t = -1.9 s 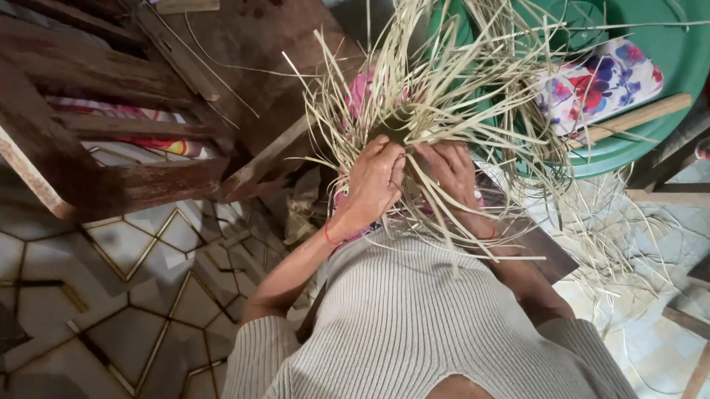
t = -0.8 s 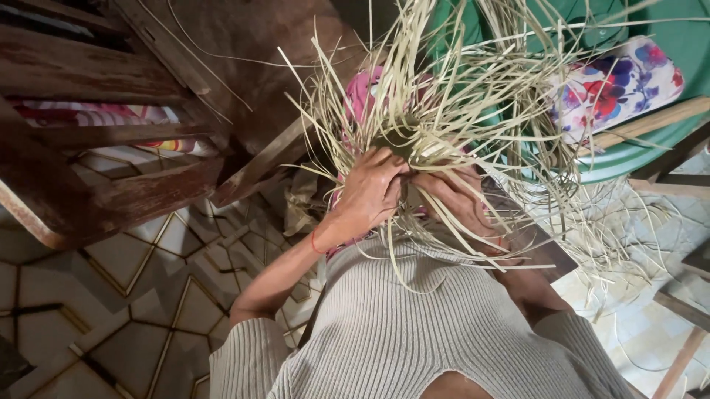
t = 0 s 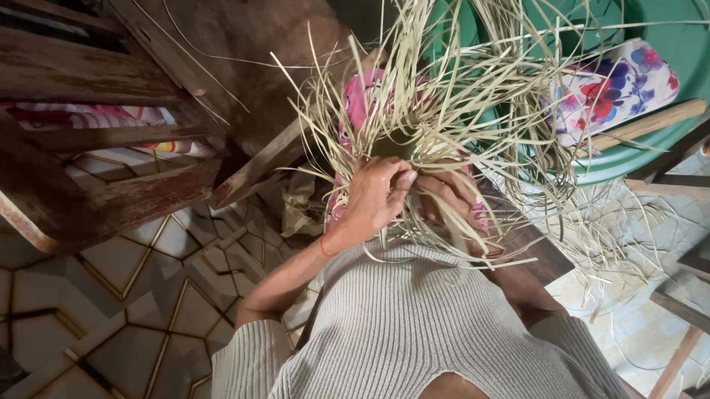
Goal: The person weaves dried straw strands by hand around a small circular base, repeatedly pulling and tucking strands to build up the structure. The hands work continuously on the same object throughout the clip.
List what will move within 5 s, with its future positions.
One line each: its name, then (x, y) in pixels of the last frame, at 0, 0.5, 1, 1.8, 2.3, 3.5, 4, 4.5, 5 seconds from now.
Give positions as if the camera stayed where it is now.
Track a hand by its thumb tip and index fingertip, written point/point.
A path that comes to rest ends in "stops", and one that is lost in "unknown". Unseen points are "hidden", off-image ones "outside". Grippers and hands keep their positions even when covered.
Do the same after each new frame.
left hand: (410, 178)/(410, 180) (413, 185)/(409, 177) (401, 170)/(409, 168) (413, 176)/(412, 170) (415, 168)/(415, 167) (408, 161)/(403, 168) (385, 99)/(383, 101) (414, 164)/(410, 163) (427, 171)/(417, 171)
right hand: (450, 219)/(445, 222) (420, 175)/(416, 166) (420, 158)/(419, 153) (426, 157)/(423, 156) (424, 158)/(432, 152) (412, 191)/(417, 187) (416, 193)/(420, 198) (427, 172)/(431, 165) (405, 223)/(400, 215)

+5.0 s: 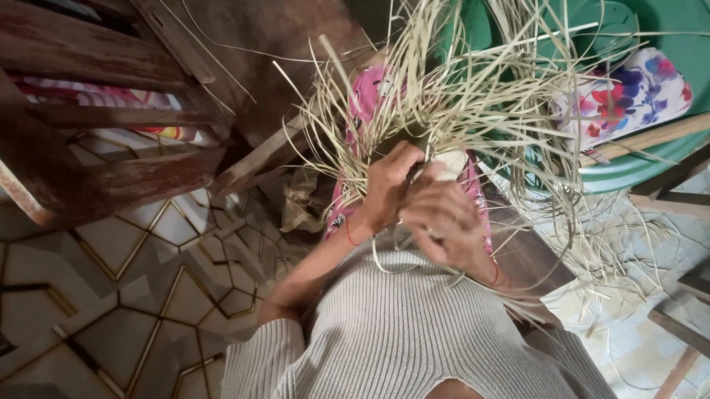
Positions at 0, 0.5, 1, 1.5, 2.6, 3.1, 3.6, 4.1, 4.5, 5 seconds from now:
partly woven straw basket with loose strands: (413, 146) (411, 146) (406, 149) (413, 143) (419, 144) (418, 144) (420, 149) (416, 151) (416, 153) (417, 164)
left hand: (432, 169)/(421, 168) (409, 162)/(415, 159) (309, 121)/(276, 100) (408, 157)/(411, 158) (404, 168)/(411, 168) (407, 172)/(412, 168) (407, 169)/(413, 169) (404, 179)/(412, 167) (411, 174)/(414, 176) (418, 188)/(417, 188)
right hand: (406, 219)/(402, 211) (408, 197)/(417, 164) (401, 191)/(409, 159) (408, 192)/(413, 161) (419, 186)/(421, 167) (423, 182)/(425, 166) (450, 175)/(447, 168) (421, 177)/(420, 171) (421, 192)/(418, 189) (418, 207)/(422, 204)

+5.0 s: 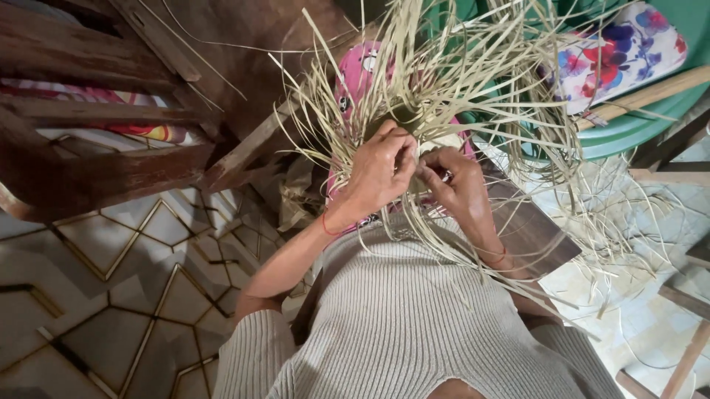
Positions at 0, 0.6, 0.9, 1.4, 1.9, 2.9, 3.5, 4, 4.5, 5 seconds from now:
partly woven straw basket with loose strands: (408, 129) (408, 133) (410, 130) (417, 130) (414, 132) (423, 122) (431, 121) (427, 111) (424, 115) (431, 116)
left hand: (411, 155)/(411, 155) (417, 169)/(413, 157) (420, 157)/(418, 152) (417, 150)/(415, 150) (432, 159)/(422, 150) (424, 138)/(423, 143) (424, 133)/(422, 139) (435, 127)/(432, 121) (420, 128)/(429, 121) (426, 118)/(417, 125)
right hand: (413, 173)/(417, 170) (453, 153)/(444, 161) (432, 147)/(431, 136) (432, 163)/(432, 155) (452, 138)/(450, 147) (436, 142)/(437, 139) (594, 202)/(572, 189) (443, 123)/(440, 108) (437, 116)/(438, 104) (490, 107)/(487, 115)

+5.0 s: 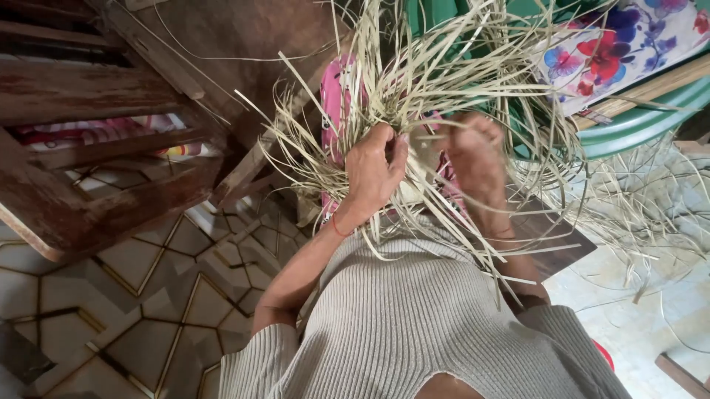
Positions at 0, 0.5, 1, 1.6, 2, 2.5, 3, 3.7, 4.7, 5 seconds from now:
left hand: (401, 139)/(393, 147) (410, 142)/(395, 161) (401, 152)/(383, 159) (392, 161)/(382, 166) (386, 161)/(381, 162) (386, 170)/(387, 169) (393, 164)/(396, 168) (397, 177)/(399, 177) (400, 174)/(402, 168) (398, 161)/(405, 166)
right hand: (455, 135)/(455, 141) (395, 188)/(389, 179) (382, 208)/(371, 195) (369, 227)/(351, 215) (388, 219)/(376, 216) (405, 167)/(403, 160) (416, 172)/(413, 170) (415, 185)/(421, 177) (413, 163)/(410, 152) (412, 174)/(413, 171)

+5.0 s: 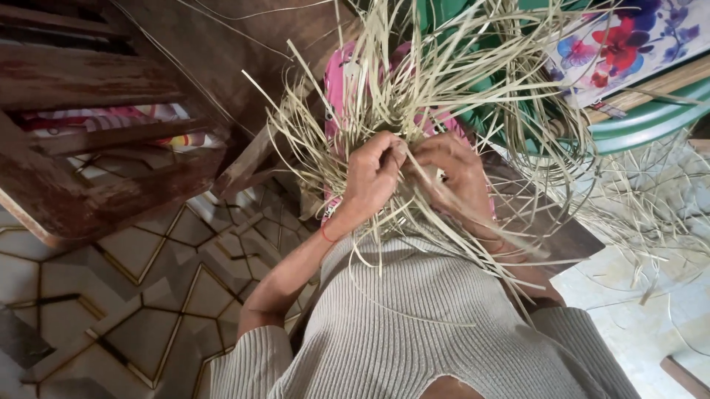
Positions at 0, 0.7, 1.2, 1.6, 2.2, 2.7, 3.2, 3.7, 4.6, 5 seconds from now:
left hand: (400, 152)/(407, 158) (411, 168)/(405, 162) (403, 160)/(399, 154) (403, 158)/(400, 153) (406, 163)/(400, 168) (409, 154)/(403, 166) (405, 161)/(401, 171) (408, 158)/(403, 167) (252, 127)/(221, 115) (338, 132)/(335, 142)
right hand: (414, 166)/(415, 163) (424, 150)/(420, 154) (415, 150)/(416, 141) (427, 150)/(431, 148) (418, 162)/(402, 140) (448, 177)/(449, 190) (408, 150)/(416, 145) (417, 174)/(424, 170) (392, 189)/(394, 148) (396, 186)/(396, 153)

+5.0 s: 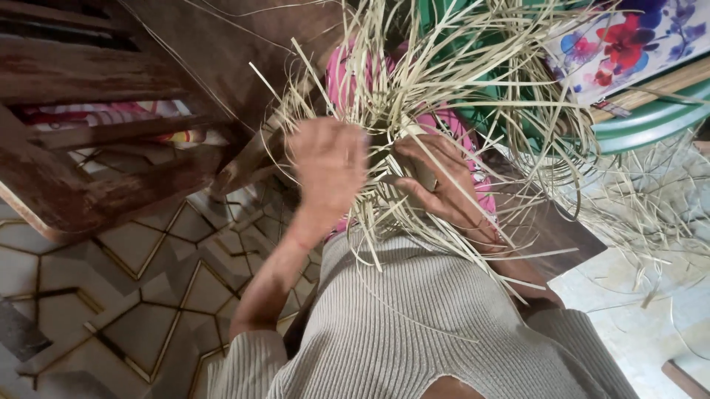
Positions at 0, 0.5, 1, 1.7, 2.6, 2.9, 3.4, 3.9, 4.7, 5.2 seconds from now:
partly woven straw basket with loose strands: (388, 144) (395, 139) (396, 138) (401, 136) (394, 115) (392, 107) (393, 105) (389, 111) (378, 123) (375, 131)
left hand: (340, 125)/(337, 136) (387, 155)/(386, 160) (391, 164)/(394, 164) (404, 153)/(407, 158) (409, 155)/(404, 151) (399, 150)/(393, 147) (400, 146)/(402, 142) (402, 149)/(401, 148) (387, 151)/(386, 149) (384, 163)/(382, 153)
right hand: (398, 181)/(398, 147) (410, 169)/(406, 149) (411, 160)/(405, 153) (430, 190)/(419, 163) (408, 134)/(412, 137) (403, 130)/(408, 131) (409, 129)/(411, 118) (412, 138)/(416, 136) (401, 161)/(396, 162) (414, 145)/(409, 162)

